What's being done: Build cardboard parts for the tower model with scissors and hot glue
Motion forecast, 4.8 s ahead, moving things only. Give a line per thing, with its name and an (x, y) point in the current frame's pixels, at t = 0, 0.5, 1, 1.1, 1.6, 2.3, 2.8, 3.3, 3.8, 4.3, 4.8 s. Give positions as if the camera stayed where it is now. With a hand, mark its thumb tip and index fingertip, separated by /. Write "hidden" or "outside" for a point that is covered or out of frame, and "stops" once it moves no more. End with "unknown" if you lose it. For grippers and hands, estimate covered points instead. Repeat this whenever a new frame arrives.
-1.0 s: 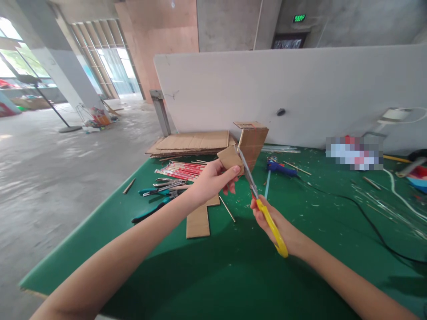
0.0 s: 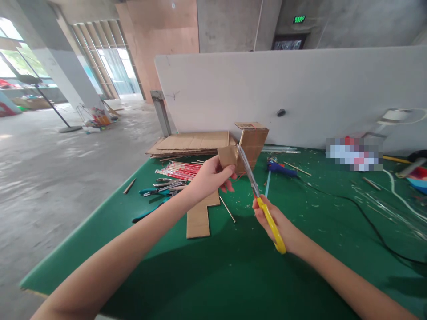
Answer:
left hand: (236, 168)/(233, 169) (238, 164)/(232, 171) (238, 166)/(231, 177) (239, 166)/(232, 177) (238, 166)/(229, 177) (241, 166)/(234, 176) (240, 165)/(233, 176) (239, 165)/(233, 174) (240, 166)/(232, 175) (239, 165)/(232, 176) (239, 168)/(231, 181)

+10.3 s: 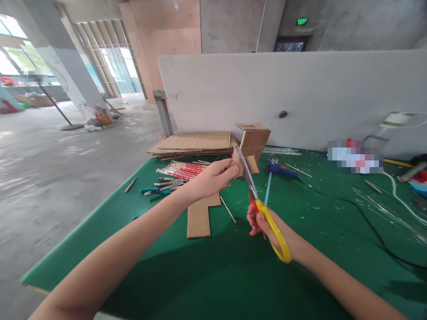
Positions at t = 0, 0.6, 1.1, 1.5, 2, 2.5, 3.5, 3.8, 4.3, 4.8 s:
left hand: (240, 166)/(229, 177) (237, 166)/(232, 175) (239, 164)/(231, 168) (244, 172)/(240, 173) (242, 167)/(238, 172) (244, 170)/(242, 173) (241, 170)/(236, 174) (240, 168)/(234, 174) (240, 169)/(238, 174) (239, 168)/(239, 173)
right hand: (255, 213)/(248, 216) (254, 205)/(254, 224) (253, 209)/(250, 209) (254, 211)/(249, 207) (253, 211)/(250, 207) (254, 210)/(252, 209) (257, 215)/(249, 209) (258, 215)/(247, 206) (257, 210)/(250, 204) (253, 209)/(254, 211)

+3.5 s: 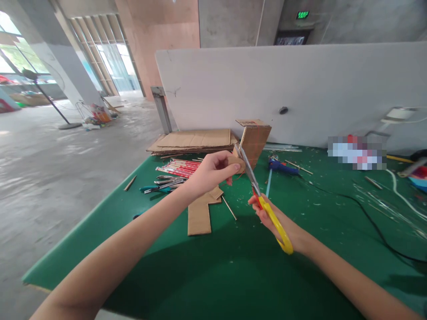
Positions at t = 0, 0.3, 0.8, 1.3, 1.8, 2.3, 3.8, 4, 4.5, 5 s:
right hand: (257, 212)/(249, 206) (259, 212)/(248, 203) (257, 206)/(250, 201) (254, 206)/(254, 208) (252, 206)/(255, 213) (254, 205)/(252, 201) (252, 206)/(253, 211) (253, 208)/(249, 207) (250, 210)/(253, 212) (253, 209)/(252, 208)

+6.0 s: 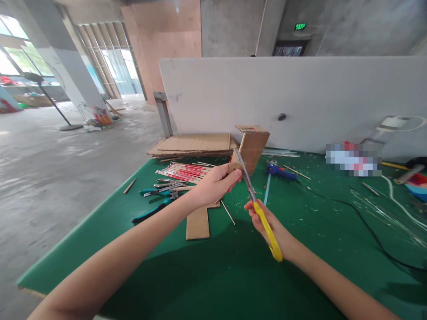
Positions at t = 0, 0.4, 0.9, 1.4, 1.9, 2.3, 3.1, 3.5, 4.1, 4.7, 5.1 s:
left hand: (242, 171)/(233, 187) (243, 174)/(233, 187) (241, 181)/(231, 191) (239, 183)/(225, 191) (240, 169)/(233, 184) (237, 172)/(229, 185) (238, 169)/(236, 172) (238, 168)/(232, 171) stops
right hand: (249, 211)/(247, 209) (244, 218)/(250, 219) (252, 222)/(248, 218) (249, 220)/(251, 220) (246, 217)/(251, 219) (250, 216)/(247, 215) (255, 209)/(253, 211) (257, 211)/(252, 212) (254, 208)/(251, 210) (255, 209)/(252, 211) (253, 210)/(252, 207)

